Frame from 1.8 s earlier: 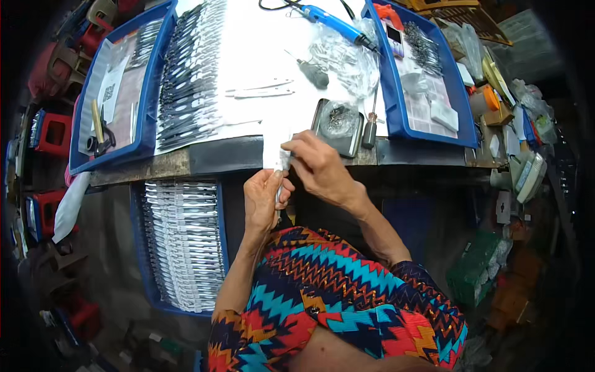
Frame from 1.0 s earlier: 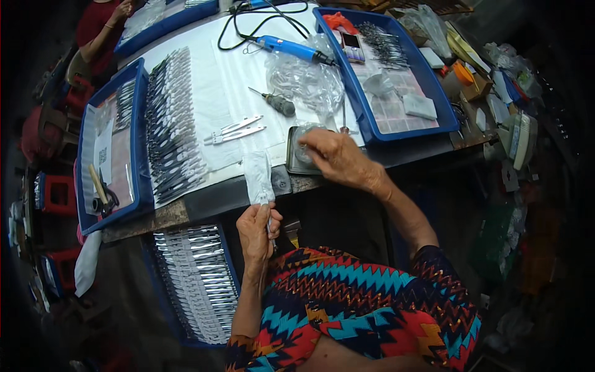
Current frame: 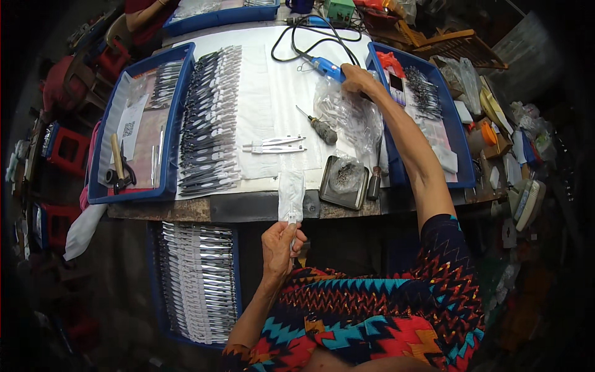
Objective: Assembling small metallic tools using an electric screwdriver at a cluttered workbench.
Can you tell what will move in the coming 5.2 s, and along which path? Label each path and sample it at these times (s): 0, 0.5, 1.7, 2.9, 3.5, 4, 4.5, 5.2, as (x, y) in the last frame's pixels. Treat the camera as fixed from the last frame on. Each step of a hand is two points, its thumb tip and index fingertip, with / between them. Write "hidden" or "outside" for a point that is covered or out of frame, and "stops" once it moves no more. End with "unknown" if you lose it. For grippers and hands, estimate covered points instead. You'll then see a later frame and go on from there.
blue electric screwdriver: (333, 71) (335, 58) (330, 202) (313, 229) (310, 229) (305, 223) (299, 223) (302, 227)
slim metal tweezer-like tool: (292, 240) (292, 235) (296, 237) (297, 231) stops
right hand: (348, 86)/(347, 76) (336, 71)/(336, 64) (313, 187)/(315, 148) (301, 181)/(309, 168) (299, 181)/(307, 168) (295, 178)/(298, 176) (284, 181)/(290, 177) (291, 177)/(297, 171)

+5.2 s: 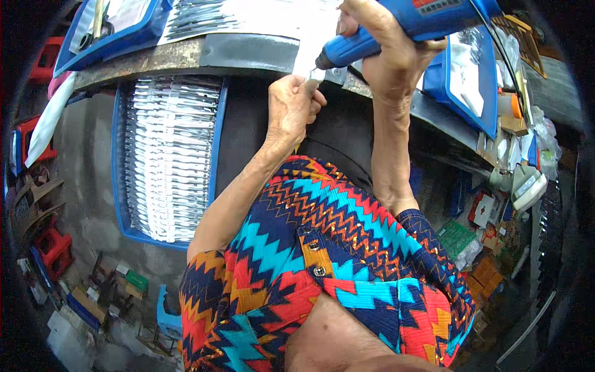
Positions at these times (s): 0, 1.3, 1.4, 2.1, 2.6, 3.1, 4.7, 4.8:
blue electric screwdriver: (404, 22) (361, 29) (352, 19) (394, 18) (394, 30) (420, 23) (449, 78) (446, 74)
slim metal tweezer-like tool: (308, 98) (310, 97) (304, 97) (302, 102) (238, 96) (229, 95) (293, 79) (288, 79)
left hand: (317, 84)/(317, 94) (322, 76)/(321, 91) (317, 78)/(318, 93) (312, 84)/(313, 90) (239, 77)/(241, 69) (231, 76)/(240, 73) (295, 65)/(304, 47) (291, 63)/(300, 46)
right hand: outside outside outside (347, 1)/outside (348, 22)/(347, 13) (386, 4)/outside (444, 60)/(437, 54) (446, 57)/(438, 50)

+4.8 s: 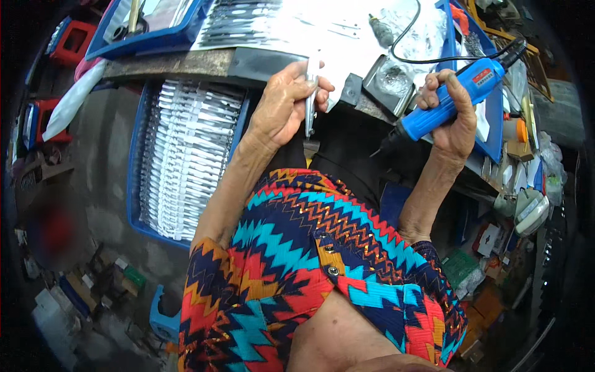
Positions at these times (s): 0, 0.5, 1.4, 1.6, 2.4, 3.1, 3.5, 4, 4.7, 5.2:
blue electric screwdriver: (452, 99) (459, 86) (444, 87) (455, 92) (450, 113) (473, 67) (459, 46) (456, 63) (456, 103) (455, 107)
slim metal tweezer-like tool: (311, 96) (301, 99) (214, 136) (260, 82) (257, 66) (264, 92) (258, 99) (288, 63) (315, 33) (319, 31)
left hand: (315, 82)/(324, 66) (304, 82)/(312, 70) (211, 121)/(222, 116) (258, 61)/(269, 58) (264, 29)/(265, 30) (267, 68)/(271, 68) (263, 70)/(266, 70) (291, 26)/(276, 14) (311, 23)/(313, 20) (308, 24)/(308, 23)
right hand: (453, 83)/(446, 77) (454, 69)/(450, 62) (436, 77)/(431, 69) (449, 78)/(443, 71) (444, 104)/(436, 98) (467, 51)/(458, 47) (457, 28)/(444, 26) (453, 48)/(442, 44) (450, 93)/(442, 84) (450, 99)/(441, 88)

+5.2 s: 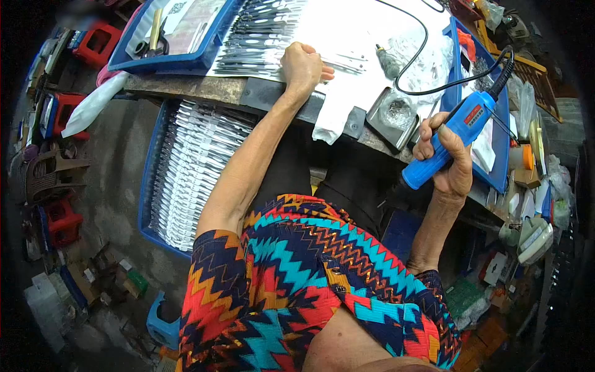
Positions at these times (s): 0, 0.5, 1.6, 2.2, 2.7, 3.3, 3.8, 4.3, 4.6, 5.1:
blue electric screwdriver: (450, 139) (444, 138) (436, 136) (430, 133) (431, 134) (431, 135) (428, 133) (423, 132) stops
slim metal tweezer-like tool: (325, 61) (335, 55) (338, 57) (339, 59) (341, 58) (338, 59) (336, 53) stops
left hand: (315, 55)/(316, 54) (317, 58)/(315, 55) (322, 78)/(328, 73) (322, 81)/(329, 75) (325, 82)/(334, 73) (325, 79)/(334, 70) (258, 51)/(262, 43) (263, 59)/(265, 49) stops
right hand: (445, 132)/(437, 120) (440, 133)/(430, 120) (426, 131)/(422, 119) (418, 128)/(414, 118) unknown

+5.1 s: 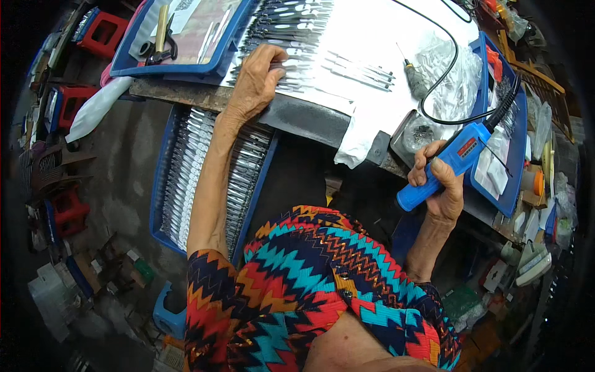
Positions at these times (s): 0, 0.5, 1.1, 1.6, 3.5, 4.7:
blue electric screwdriver: (444, 166) (445, 173) (445, 180) (445, 183) (437, 184) (433, 184)
slim metal tweezer-like tool: (277, 63) (278, 58) (301, 79) (309, 67) (280, 51) hidden
left hand: (280, 70)/(282, 57) (278, 63)/(286, 55) (309, 52)/(315, 51) (323, 54)/(321, 58) (280, 51)/(284, 44) (288, 82)/(291, 61)
right hand: (437, 164)/(431, 148) (439, 173)/(434, 156) (438, 177)/(434, 163) (437, 179)/(434, 167) (431, 179)/(428, 166) (425, 180)/(422, 168)

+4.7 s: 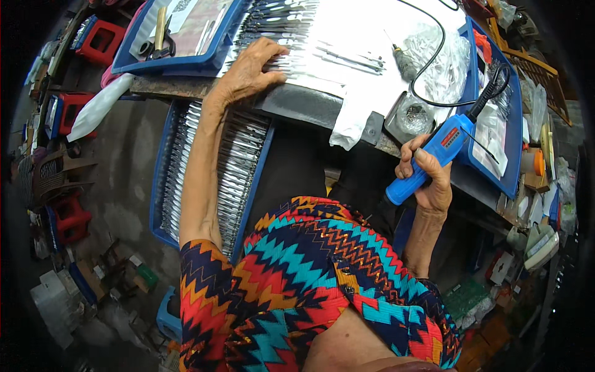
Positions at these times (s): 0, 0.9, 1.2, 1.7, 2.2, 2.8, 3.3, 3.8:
blue electric screwdriver: (430, 159) (431, 160) (430, 161) (430, 162) (431, 164) (433, 166) (437, 172) (436, 175)
bunch of slim metal tools: (270, 70) (270, 70) (269, 66) (271, 65) (270, 63) (302, 14) (341, 49) (356, 54)
left hand: (282, 72)/(284, 53) (279, 76)/(281, 55) (282, 73)/(286, 56) (282, 72)/(287, 56) (281, 61)/(288, 52) (301, 19)/(302, 10) (342, 27)/(342, 22) (355, 42)/(329, 35)
right hand: (421, 154)/(418, 144) (419, 156)/(416, 147) (419, 156)/(416, 147) (420, 159)/(416, 148) (420, 160)/(416, 149) (422, 161)/(419, 151) (427, 168)/(423, 157) (428, 172)/(424, 160)

